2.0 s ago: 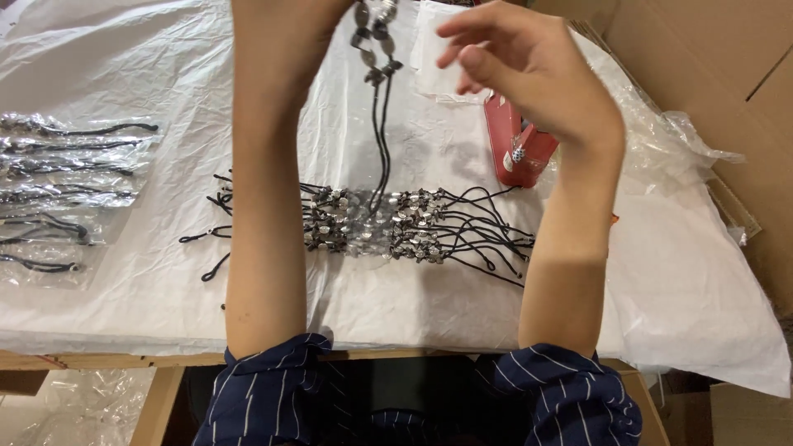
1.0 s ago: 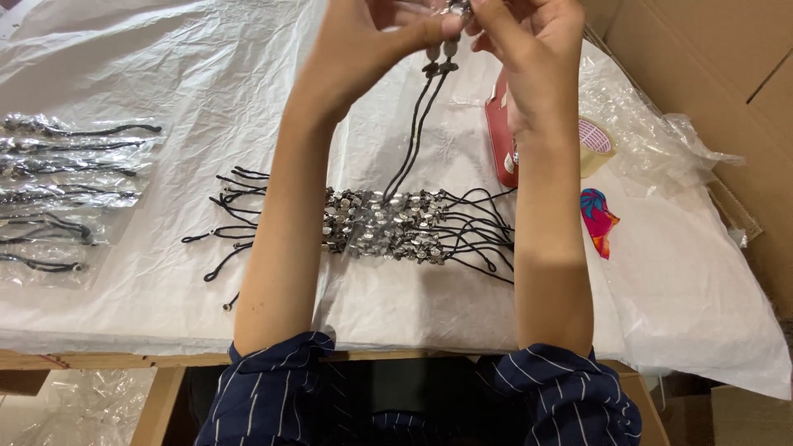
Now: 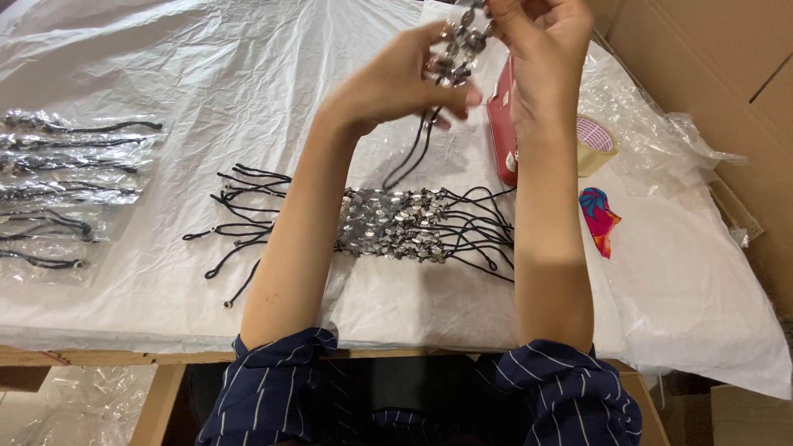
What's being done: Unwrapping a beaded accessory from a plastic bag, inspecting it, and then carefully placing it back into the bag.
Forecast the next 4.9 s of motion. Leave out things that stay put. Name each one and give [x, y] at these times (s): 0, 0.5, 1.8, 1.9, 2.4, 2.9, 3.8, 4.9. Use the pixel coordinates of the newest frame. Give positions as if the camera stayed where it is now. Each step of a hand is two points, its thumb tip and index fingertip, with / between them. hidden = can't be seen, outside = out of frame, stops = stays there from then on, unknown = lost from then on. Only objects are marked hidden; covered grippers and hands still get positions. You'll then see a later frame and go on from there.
beaded bracelet in a clear plastic bag: [446, 84] [465, 79] [403, 158] [399, 164] [409, 162] [419, 153] [418, 156] [425, 159]
left hand: [476, 100]/[477, 54] [464, 103]/[479, 21] [395, 126]/[393, 98] [389, 129]/[390, 110] [404, 202]/[409, 155] [424, 165]/[424, 155] [421, 160]/[415, 123] [421, 162]/[425, 160]
right hand: outside [513, 18]/[530, 14] [413, 198]/[404, 182] [413, 199]/[398, 190] [423, 175]/[420, 162] [440, 160]/[440, 155] [428, 165]/[431, 148] [439, 161]/[439, 155]

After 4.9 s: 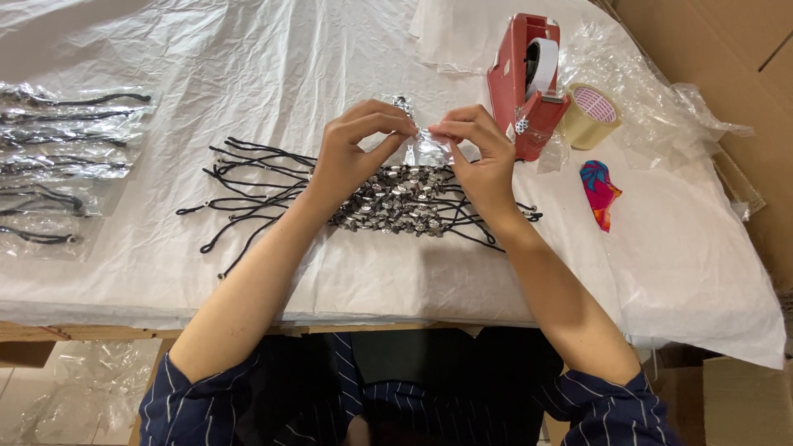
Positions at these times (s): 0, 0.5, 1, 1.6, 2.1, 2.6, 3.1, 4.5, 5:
beaded bracelet in a clear plastic bag: [415, 131] [408, 127] [411, 127] [409, 125] [413, 126] [412, 126] [412, 124] [410, 202] [407, 228]
left hand: [411, 135]/[415, 133] [412, 131]/[395, 85] [417, 134]/[417, 115] [410, 131]/[408, 123] [419, 139]/[418, 108] [415, 134]/[417, 128] [414, 132]/[413, 130] [398, 167]/[391, 116] [416, 170]/[415, 126]
right hand: [431, 134]/[430, 127] [433, 134]/[454, 108] [424, 136]/[421, 122] [426, 132]/[430, 124] [428, 132]/[432, 121] [426, 131]/[431, 119] [429, 129]/[433, 127] [408, 283]/[398, 279] [408, 318]/[387, 318]

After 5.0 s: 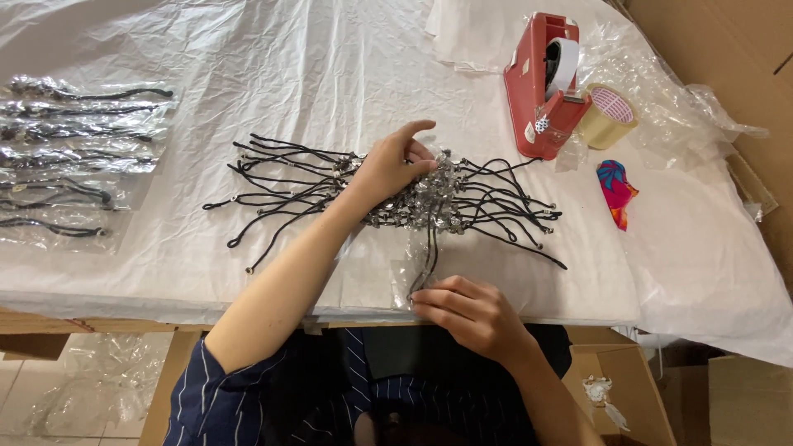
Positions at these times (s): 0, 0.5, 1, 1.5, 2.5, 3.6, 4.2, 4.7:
beaded bracelet in a clear plastic bag: [429, 223] [408, 221] [403, 223] stops
left hand: [434, 166]/[434, 123] [394, 172]/[404, 145] [382, 250]/[405, 241] [395, 263]/[403, 249] [424, 321]/[417, 277] [422, 315]/[409, 279] stops
right hand: [436, 310]/[414, 311] [421, 299]/[415, 298] [405, 308]/[403, 284] [403, 309]/[406, 283] [418, 296]/[413, 288] [562, 93]/[574, 94] [574, 86]/[580, 91] [578, 91]/[579, 96]

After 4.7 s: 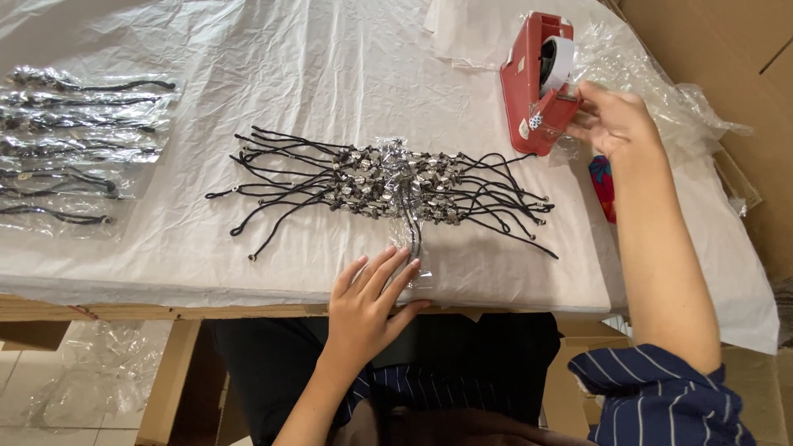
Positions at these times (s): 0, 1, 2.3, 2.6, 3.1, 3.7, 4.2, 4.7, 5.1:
right hand: [578, 85]/[578, 91] [575, 94]/[575, 101] [578, 88]/[556, 104] [575, 87]/[562, 105] [574, 87]/[558, 106] [593, 93]/[551, 115] [569, 98]/[552, 114] [566, 99]/[556, 106] [569, 97]/[550, 113]

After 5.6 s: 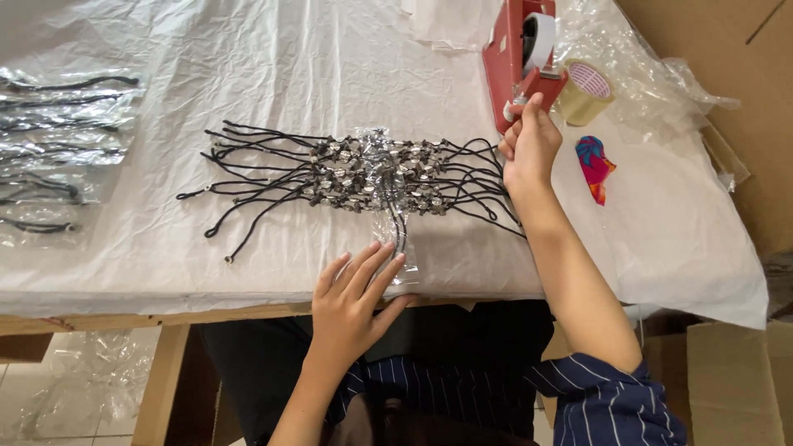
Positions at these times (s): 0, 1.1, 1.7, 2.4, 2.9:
small piece of clear tape: [520, 102] [383, 178] [387, 200] hidden hidden
left hand: [412, 294]/[403, 257] [386, 245]/[385, 243] [397, 256]/[392, 236] [402, 265]/[402, 259] [403, 265]/[403, 258]
right hand: [541, 91]/[508, 108] [418, 221]/[380, 186] [404, 241]/[390, 197] [399, 228]/[401, 227] [394, 230]/[404, 234]

